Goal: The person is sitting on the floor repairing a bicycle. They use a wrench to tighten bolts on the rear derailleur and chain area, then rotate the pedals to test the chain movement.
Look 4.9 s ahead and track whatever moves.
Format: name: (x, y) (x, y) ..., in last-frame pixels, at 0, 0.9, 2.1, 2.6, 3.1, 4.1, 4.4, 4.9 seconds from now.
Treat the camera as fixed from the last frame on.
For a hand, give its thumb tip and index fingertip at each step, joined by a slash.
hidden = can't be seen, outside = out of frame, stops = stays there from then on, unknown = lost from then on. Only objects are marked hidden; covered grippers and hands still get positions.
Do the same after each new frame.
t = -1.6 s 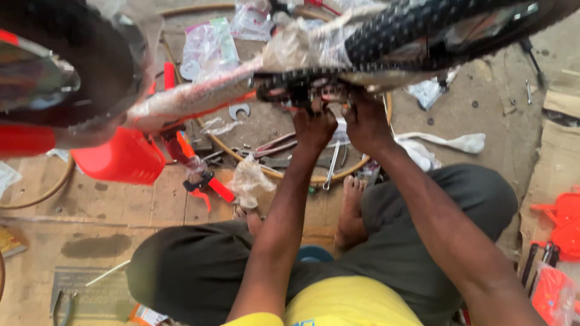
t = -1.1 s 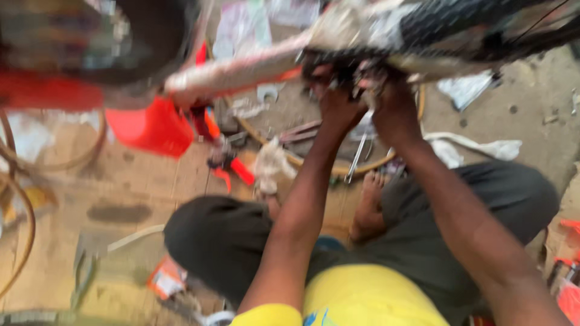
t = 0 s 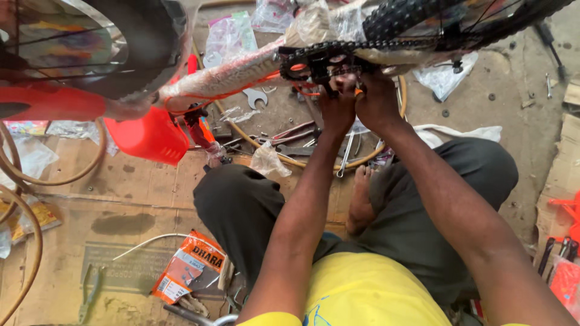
small metal socket wrench: hidden hidden hidden hidden hidden hidden (344, 115) (362, 91)
left hand: (348, 88)/(347, 79) (349, 86)/(350, 84) (352, 93)/(349, 103) (352, 94)/(347, 95) (353, 91)/(343, 79) (330, 83)/(329, 72) (319, 84)/(325, 78) (338, 84)/(336, 69)
right hand: (366, 91)/(362, 86) (367, 91)/(358, 73) (369, 96)/(358, 82) (366, 98)/(357, 82) (370, 93)/(366, 78) (344, 148)/(346, 154) (347, 123)/(342, 128) (360, 91)/(360, 95)

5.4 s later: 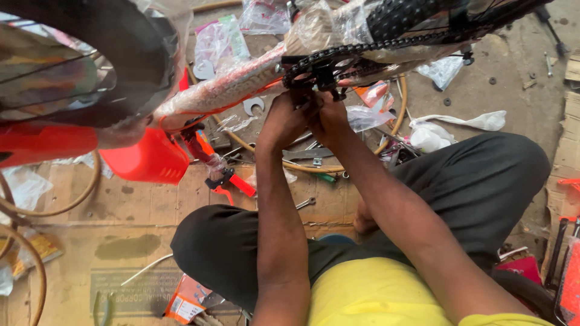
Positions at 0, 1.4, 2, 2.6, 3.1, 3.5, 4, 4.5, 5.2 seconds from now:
small metal socket wrench: (317, 100) hidden (342, 104) (350, 104) (360, 98) (343, 115) (341, 103) stops
left hand: (317, 106)/(316, 104) (332, 93)/(327, 78) (328, 102)/(329, 97) (323, 104)/(324, 98) (327, 105)/(324, 104) (326, 102)/(325, 100) (330, 97)/(331, 93) stops
right hand: (315, 86)/(314, 88) (332, 90)/(321, 90) (326, 124)/(324, 117) (347, 102)/(343, 102) (358, 94)/(352, 98) (346, 114)/(341, 119) (333, 103)/(327, 104) (335, 103)/(330, 106) (331, 105)/(330, 109)

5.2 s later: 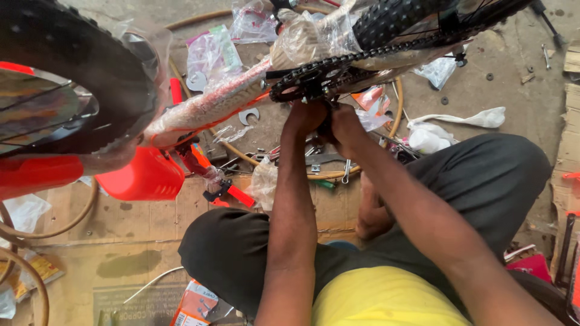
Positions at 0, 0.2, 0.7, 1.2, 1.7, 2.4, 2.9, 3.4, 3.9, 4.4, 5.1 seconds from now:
small metal socket wrench: (330, 108) (345, 93) (339, 106) (329, 117) (328, 115) (343, 113) (336, 118) (328, 115) (330, 109) (341, 105) (328, 108)
left hand: (321, 102)/(321, 97) (312, 109)/(311, 110) (316, 106)/(317, 103) (318, 111)/(317, 101) (321, 111)/(320, 100) (321, 118)/(319, 103) (320, 110)/(321, 98) (322, 115)/(325, 104) (320, 114)/(327, 106) (318, 115)/(323, 105) (318, 111)/(318, 110)
right hand: (321, 113)/(320, 116) (348, 97)/(348, 104) (344, 107)/(342, 118) (332, 114)/(331, 121) (329, 117)/(326, 122) (346, 114)/(341, 120) (336, 117)/(335, 126) (322, 116)/(315, 118) (323, 109)/(317, 108) (340, 102)/(336, 102) (322, 107)/(317, 106)

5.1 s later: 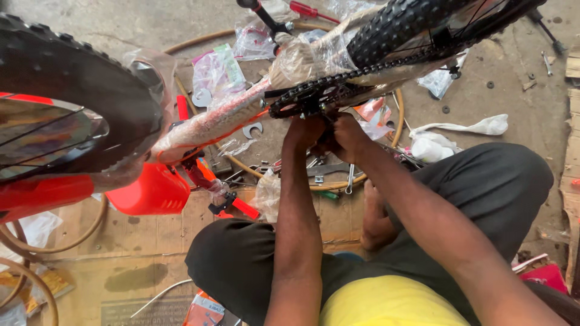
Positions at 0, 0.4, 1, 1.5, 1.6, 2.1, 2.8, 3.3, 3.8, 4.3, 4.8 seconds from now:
small metal socket wrench: (328, 121) (347, 109) (350, 112) (342, 108) (346, 108) (346, 107) (344, 113) (345, 114) (343, 110) (323, 125) (319, 120)
left hand: (318, 122)/(318, 122) (317, 117)/(321, 102) (317, 126)/(316, 120) (317, 125)/(316, 117) (317, 124)/(316, 116) (317, 122)/(316, 114) (313, 125)/(312, 116) (311, 120)/(311, 104) (312, 119)/(312, 106) (314, 117)/(314, 106) (314, 123)/(316, 113)
right hand: (322, 120)/(317, 120) (348, 105)/(346, 107) (346, 105)/(343, 108) (345, 106)/(341, 114) (344, 103)/(340, 112) (347, 106)/(345, 113) (339, 107)/(335, 113) (343, 108)/(341, 112) (344, 108)/(339, 114) (327, 128)/(323, 132) (316, 123)/(310, 125)

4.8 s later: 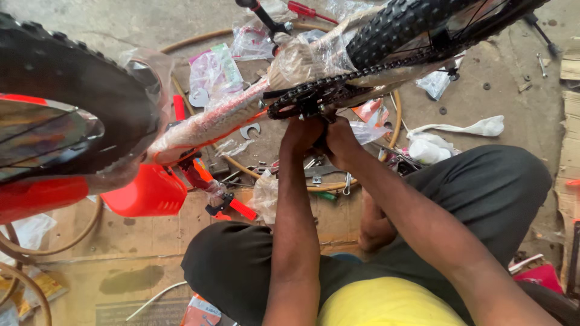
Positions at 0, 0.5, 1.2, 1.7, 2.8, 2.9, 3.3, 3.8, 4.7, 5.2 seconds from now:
small metal socket wrench: (325, 122) (342, 114) (350, 114) (346, 111) (325, 126) (334, 121) (325, 119) (343, 115) (328, 126) (327, 121)
left hand: (318, 124)/(320, 114) (320, 120)/(321, 114) (316, 123)/(319, 118) (319, 107)/(316, 96) (318, 123)/(319, 115) (319, 121)/(322, 106) (319, 115)/(316, 105) (319, 125)/(318, 118) (319, 115)/(320, 106) (317, 123)/(319, 115)
right hand: (322, 125)/(316, 127) (342, 111)/(339, 114) (347, 110)/(344, 114) (350, 112)/(345, 119) (319, 126)/(317, 133) (336, 125)/(333, 129) (320, 121)/(314, 119) (340, 107)/(337, 110) (327, 128)/(326, 135) (320, 117)/(312, 118)

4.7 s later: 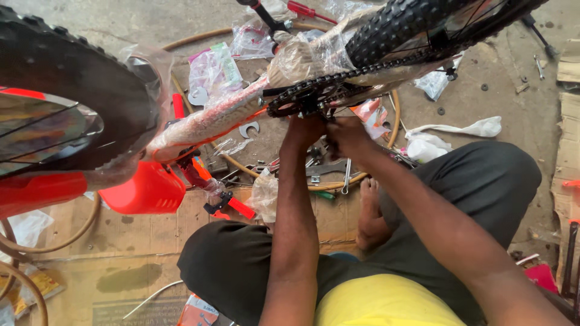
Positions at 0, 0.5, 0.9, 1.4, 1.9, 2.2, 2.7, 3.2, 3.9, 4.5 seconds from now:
small metal socket wrench: (328, 125) (326, 120) (343, 110) (338, 109) (322, 117) (341, 112) (322, 119) (336, 110) (321, 115) (333, 108)
left hand: (319, 116)/(320, 106) (318, 123)/(319, 115) (318, 112)/(320, 101) (318, 116)/(322, 106) (316, 131)/(317, 116) (317, 116)/(320, 112) (316, 121)/(316, 115) (315, 118)/(316, 113) stops
right hand: (327, 127)/(326, 134) (320, 116)/(312, 117) (340, 110)/(342, 114) (342, 112)/(338, 116) (314, 120)/(311, 122) (341, 112)/(338, 113) (319, 122)/(312, 118) (335, 110)/(333, 115) (318, 110)/(309, 108) (331, 107)/(329, 115)

